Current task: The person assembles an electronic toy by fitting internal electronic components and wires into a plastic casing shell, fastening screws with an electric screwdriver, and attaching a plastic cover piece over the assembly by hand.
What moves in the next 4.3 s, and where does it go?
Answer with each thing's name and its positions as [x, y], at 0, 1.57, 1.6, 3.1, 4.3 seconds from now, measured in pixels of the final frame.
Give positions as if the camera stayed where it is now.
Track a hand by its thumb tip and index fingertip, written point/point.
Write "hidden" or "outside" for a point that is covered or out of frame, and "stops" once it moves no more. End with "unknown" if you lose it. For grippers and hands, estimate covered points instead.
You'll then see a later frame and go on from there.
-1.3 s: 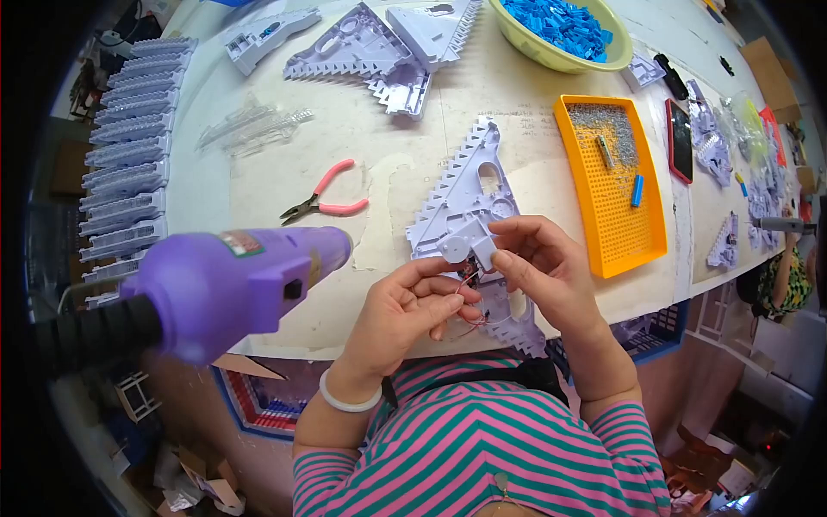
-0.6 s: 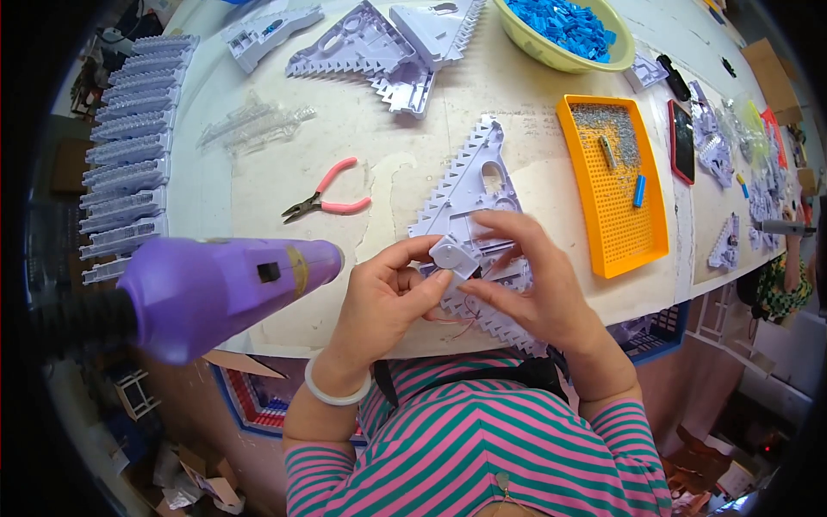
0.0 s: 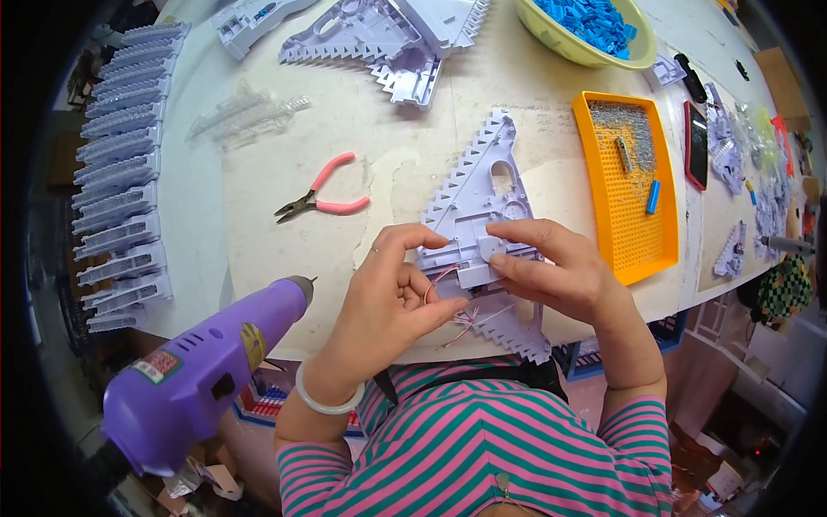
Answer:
purple electric screwdriver: [200, 368] [200, 368] [200, 368] [200, 368] [757, 185]
small lavender plastic cover piece: [481, 262] [471, 242] [472, 241] [466, 238] [492, 232]
left hand: [462, 309]/[447, 244] [445, 271]/[454, 248] [444, 270]/[455, 248] [454, 291]/[464, 262] [457, 282]/[463, 252]
right hand: [507, 277]/[495, 258] [504, 254]/[478, 236] [505, 253]/[478, 235] [498, 259]/[476, 242] [706, 145]/[718, 137]

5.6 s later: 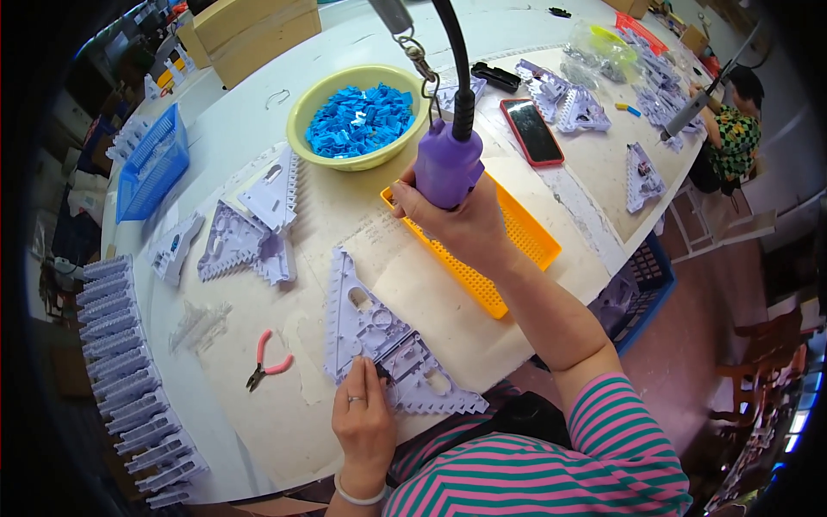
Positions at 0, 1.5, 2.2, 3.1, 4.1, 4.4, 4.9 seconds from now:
purple electric screwdriver: [448, 168] [382, 294] [407, 303] [398, 297] [386, 306] [387, 294] [383, 289]
left hand: [378, 383]/[366, 364] [362, 363]/[356, 353] [388, 380]/[370, 363] [381, 378]/[372, 359] stops
right hand: [392, 196]/[403, 184] [291, 359]/[287, 326] [324, 357]/[322, 332] [328, 343]/[329, 340] [314, 350]/[318, 352] [317, 343]/[322, 344] [320, 339]/[318, 334]

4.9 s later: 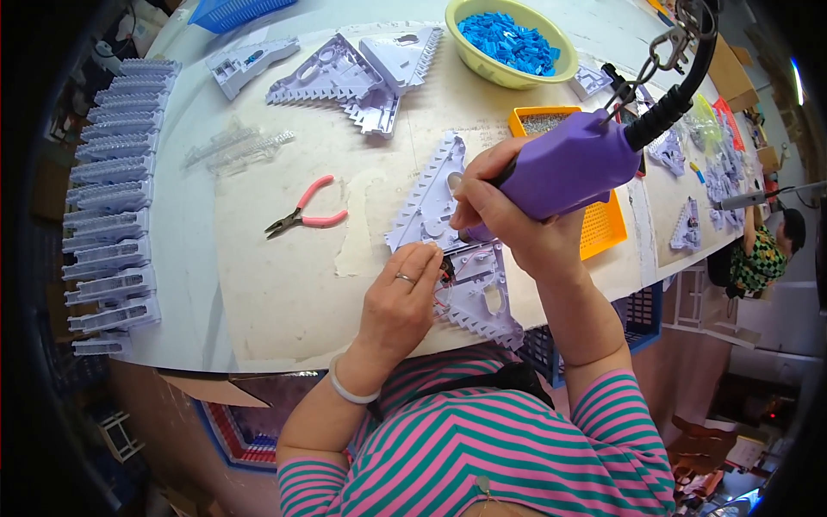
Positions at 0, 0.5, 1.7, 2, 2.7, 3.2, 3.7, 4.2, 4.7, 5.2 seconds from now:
purple electric screwdriver: [558, 172] [657, 120] [658, 147] [699, 154] [621, 160] [564, 190] [519, 212] [507, 210] [542, 157] [531, 181]
left hand: [430, 276]/[437, 251] [425, 274]/[433, 255] [420, 273]/[427, 255] [436, 273]/[437, 251] [423, 265]/[415, 258] [367, 260]/[380, 256] [350, 246]/[367, 271] [359, 246]/[379, 270] [466, 309]/[453, 265] [460, 299]/[447, 258]
right hand: [466, 188]/[475, 179] [610, 98]/[616, 96] [617, 124]/[616, 124] [634, 126]/[637, 120] [517, 148]/[528, 127] [523, 171]/[530, 136] [429, 217]/[446, 173] [373, 230]/[412, 207] [438, 172]/[456, 143] [419, 205]/[437, 175]

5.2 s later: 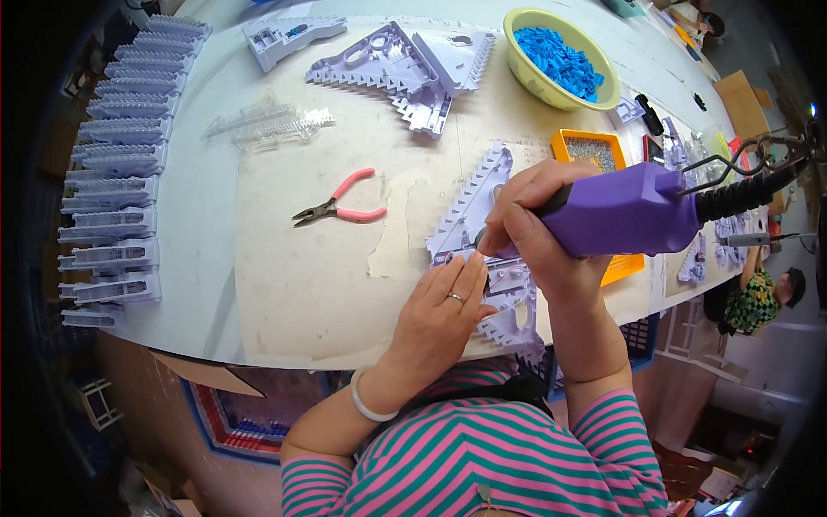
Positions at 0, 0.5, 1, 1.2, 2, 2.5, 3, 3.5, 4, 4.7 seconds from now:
purple electric screwdriver: [607, 215] [602, 220] [584, 197] [583, 179] [262, 238] stops
left hand: [488, 311]/[481, 269] [485, 307]/[483, 269] [486, 307]/[482, 265] [484, 304]/[483, 267] [466, 275]/[478, 251] [456, 199]/[469, 171] [463, 195]/[468, 172] [485, 262]/[492, 246] [474, 256]/[484, 235] [467, 302]/[474, 284]
right hand: [493, 219]/[521, 194] [493, 226]/[517, 201] [481, 212]/[497, 197] [483, 202]/[501, 190] [519, 177]/[521, 143] [490, 326]/[481, 313] [486, 295]/[479, 287] [502, 319]/[501, 308] [485, 293]/[484, 291] [483, 288]/[491, 281]

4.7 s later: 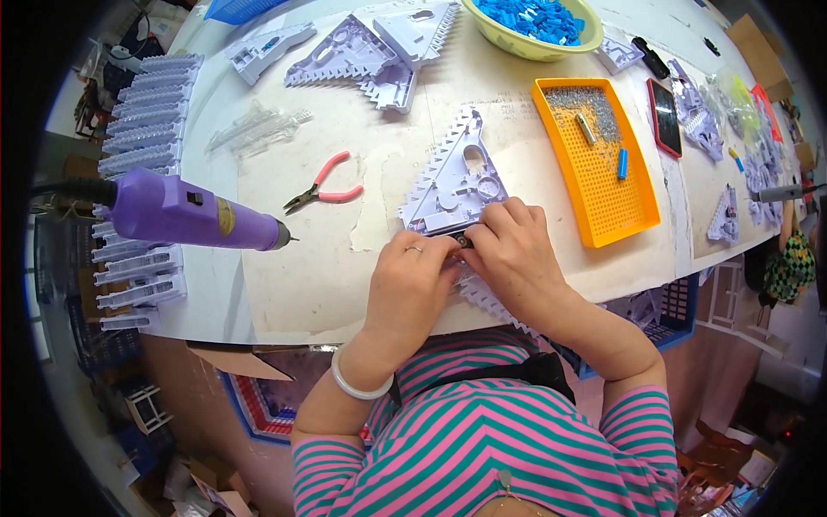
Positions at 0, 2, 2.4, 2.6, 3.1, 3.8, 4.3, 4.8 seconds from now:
small round speaker with wired circuit: [461, 240] [492, 194] [484, 193] stops
left hand: [453, 269]/[455, 250] [476, 212]/[473, 192] [476, 210]/[471, 204] [476, 213]/[474, 206] [463, 203]/[462, 196] [470, 209]/[477, 194] [462, 210]/[476, 195] [456, 208]/[477, 194]
right hand: [472, 254]/[477, 246] [495, 184]/[494, 175] [495, 201]/[495, 186] [495, 199]/[495, 184] [494, 199]/[495, 186] stops

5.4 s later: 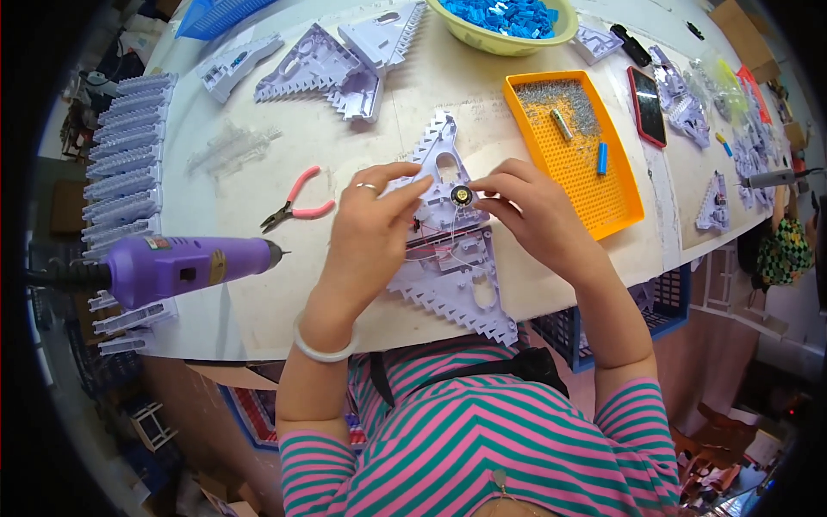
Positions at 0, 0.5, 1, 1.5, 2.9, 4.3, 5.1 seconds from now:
left hand: [413, 207]/[433, 187] [392, 228]/[394, 213] [405, 228]/[403, 218] [462, 229]/[463, 217] [454, 227]/[452, 218] [463, 294]/[475, 276] [499, 327]/[510, 323]
right hand: [479, 204]/[478, 192] [476, 249]/[477, 232] [473, 232]/[470, 213] [478, 223]/[471, 214] [479, 235]/[470, 200] [504, 261]/[507, 256] [462, 201]/[463, 198]

